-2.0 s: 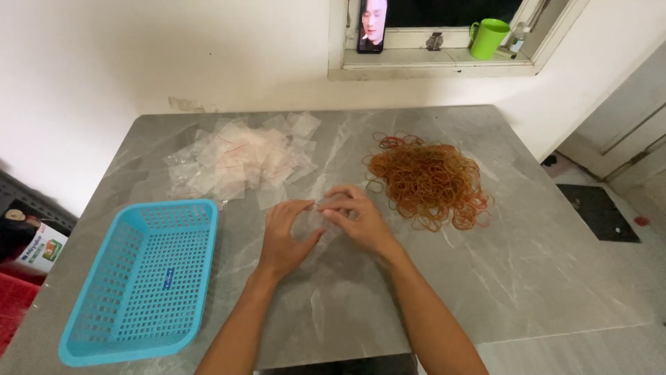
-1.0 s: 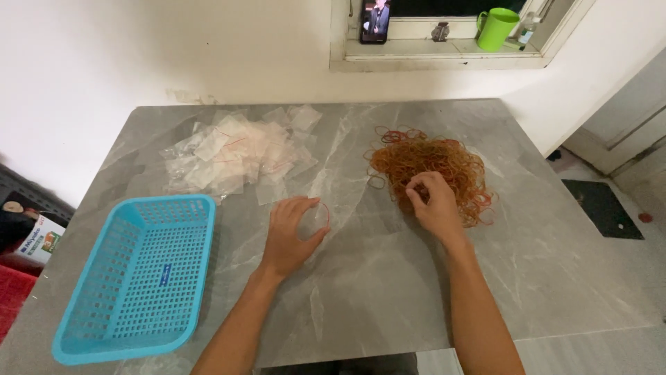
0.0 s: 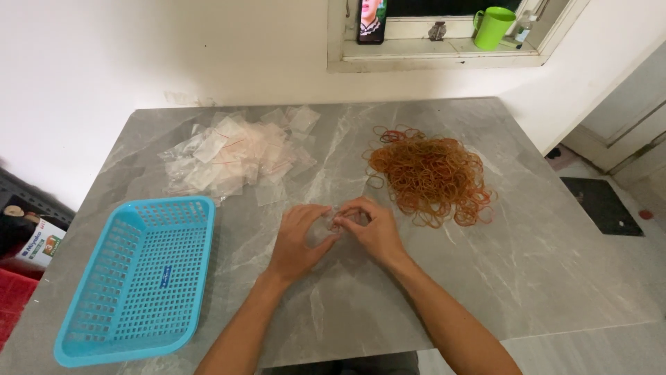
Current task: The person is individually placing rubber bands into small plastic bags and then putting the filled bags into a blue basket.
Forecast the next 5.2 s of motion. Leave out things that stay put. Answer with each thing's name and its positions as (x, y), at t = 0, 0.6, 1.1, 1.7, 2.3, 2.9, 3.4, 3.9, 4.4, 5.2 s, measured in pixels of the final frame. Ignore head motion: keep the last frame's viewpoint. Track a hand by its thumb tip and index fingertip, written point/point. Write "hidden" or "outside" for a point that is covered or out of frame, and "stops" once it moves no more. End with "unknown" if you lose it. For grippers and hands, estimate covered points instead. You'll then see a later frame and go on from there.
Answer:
red rubber band: (337, 221) (340, 217) (393, 195) hidden hidden hidden hidden hidden hidden hidden
olive rubber band: hidden hidden hidden hidden (392, 189) (384, 195) (363, 205) (356, 210) (349, 214) (329, 226)
right hand: (336, 221)/(337, 212) (342, 215)/(343, 210) (398, 184)/(399, 190) (410, 179)/(409, 185) (401, 187)/(400, 179) (382, 196)/(388, 193) (366, 205)/(367, 199) (356, 212)/(359, 203) (349, 211)/(354, 204) (331, 229)/(326, 226)

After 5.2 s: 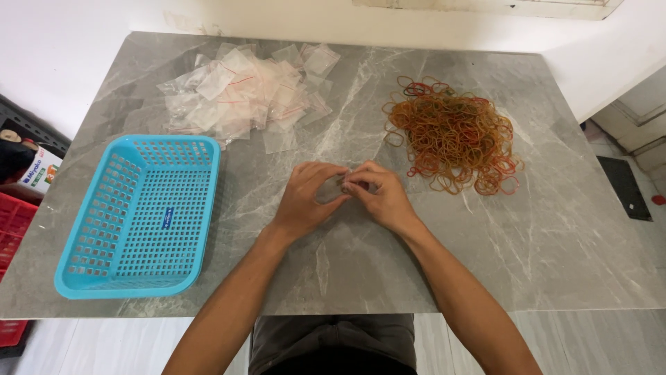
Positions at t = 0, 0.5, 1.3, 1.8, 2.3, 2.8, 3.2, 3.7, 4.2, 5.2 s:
olive rubber band: (342, 183) (339, 184) hidden hidden hidden (327, 188) (325, 185) (327, 186) (329, 188) hidden
red rubber band: hidden hidden (412, 172) (412, 172) (412, 172) (413, 171) (414, 170) (419, 163) (390, 168) (342, 187)
left hand: (348, 196)/(349, 169) (347, 196)/(351, 173) (355, 210)/(360, 182) (352, 206)/(354, 172) (357, 211)/(358, 175) (347, 195)/(346, 164) (346, 191)/(343, 161) (347, 192)/(344, 163) (348, 195)/(346, 167) (346, 196)/(348, 172)
right hand: (344, 187)/(340, 183) (345, 190)/(352, 183) (347, 200)/(342, 182) (350, 193)/(348, 172) (355, 192)/(353, 180) (365, 169)/(361, 164) (427, 174)/(426, 165) (422, 165)/(424, 160) (393, 166)/(396, 159) (342, 188)/(343, 183)

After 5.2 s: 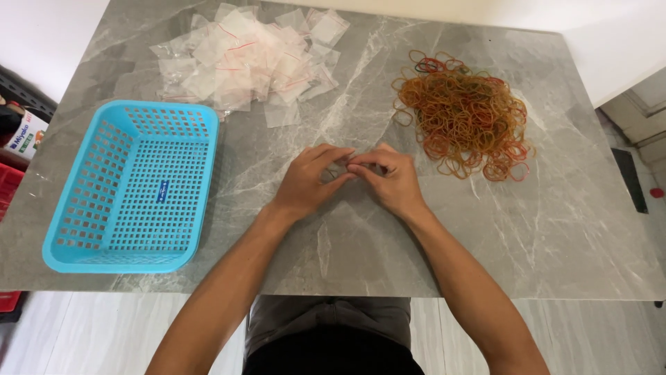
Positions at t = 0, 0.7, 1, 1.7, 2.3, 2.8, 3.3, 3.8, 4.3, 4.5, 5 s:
red rubber band: (349, 166) (343, 160) (346, 162) (342, 162) (336, 171) stops
brown rubber band: hidden hidden hidden hidden hidden hidden hidden (442, 136) (384, 156) (374, 165) (369, 172)
right hand: (347, 167)/(349, 161) (351, 170)/(346, 165) (355, 170)/(352, 159) (352, 173)/(358, 170) (353, 168)/(352, 158) (351, 169)/(346, 153) (443, 155)/(441, 149) (440, 145)/(446, 140) (383, 160)/(385, 144) (374, 164)/(374, 155) (373, 167)/(367, 165)

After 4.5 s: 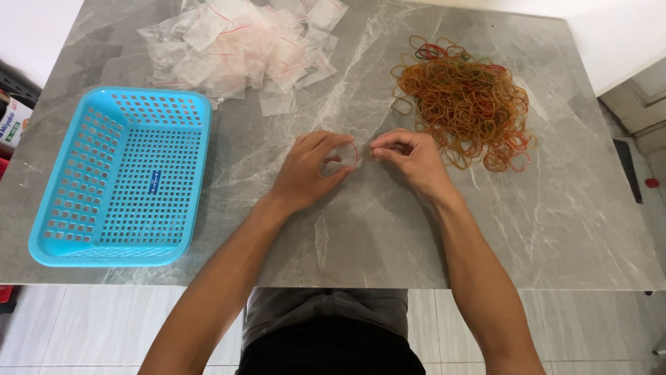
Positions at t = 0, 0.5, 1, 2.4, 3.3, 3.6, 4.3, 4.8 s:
brown rubber band: (373, 154) (367, 162) (370, 174) (376, 179) (360, 157) (346, 162) (341, 161) hidden
right hand: (373, 153)/(373, 144) (372, 157)/(366, 155) (375, 171)/(370, 168) (379, 185)/(374, 178) (364, 161)/(365, 151) (361, 168)/(346, 166) (345, 166)/(344, 163) (348, 164)/(340, 162)

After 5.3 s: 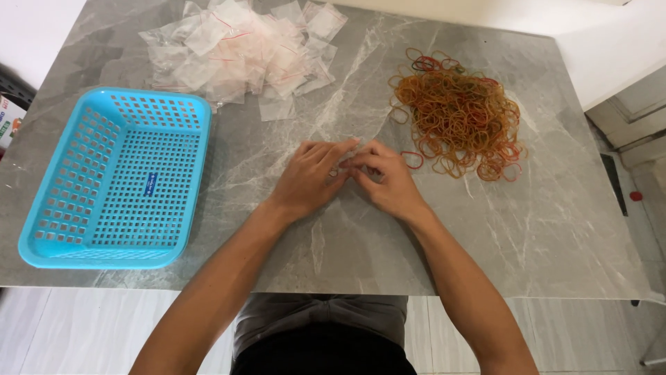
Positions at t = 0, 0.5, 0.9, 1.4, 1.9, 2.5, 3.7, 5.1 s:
dark red rubber band: (412, 159) (412, 159) (407, 158) (398, 150) (351, 165) (346, 165) (336, 165) hidden
left hand: (348, 172)/(357, 142) (349, 174)/(350, 141) (348, 169)/(346, 133) (350, 172)/(351, 140) (353, 176)/(355, 148) (350, 173)/(355, 148) (354, 171)/(357, 138) (352, 166)/(353, 141)
right hand: (347, 170)/(343, 166) (352, 162)/(350, 151) (409, 169)/(412, 152) (394, 152)/(397, 150) (353, 170)/(348, 163) (354, 177)/(348, 164) (363, 153)/(368, 139) (437, 142)/(437, 141)

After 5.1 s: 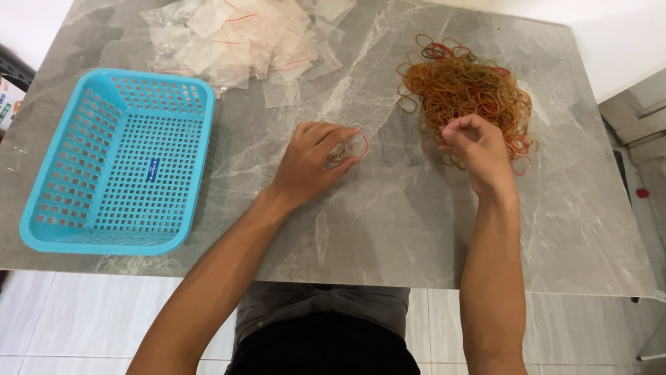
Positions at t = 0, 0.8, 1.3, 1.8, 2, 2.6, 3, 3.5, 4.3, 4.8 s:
orange-red rubber band: (443, 130) (428, 121) (380, 140) (363, 155) (357, 156) (352, 155) hidden hidden hidden hidden
right hand: (446, 132)/(446, 132) (438, 117)/(432, 119) (389, 134)/(389, 129) (362, 154)/(368, 146) (363, 158)/(359, 153) (351, 173)/(353, 163) (357, 165)/(361, 146) (348, 176)/(357, 156) (402, 128)/(397, 123) (446, 137)/(446, 124)

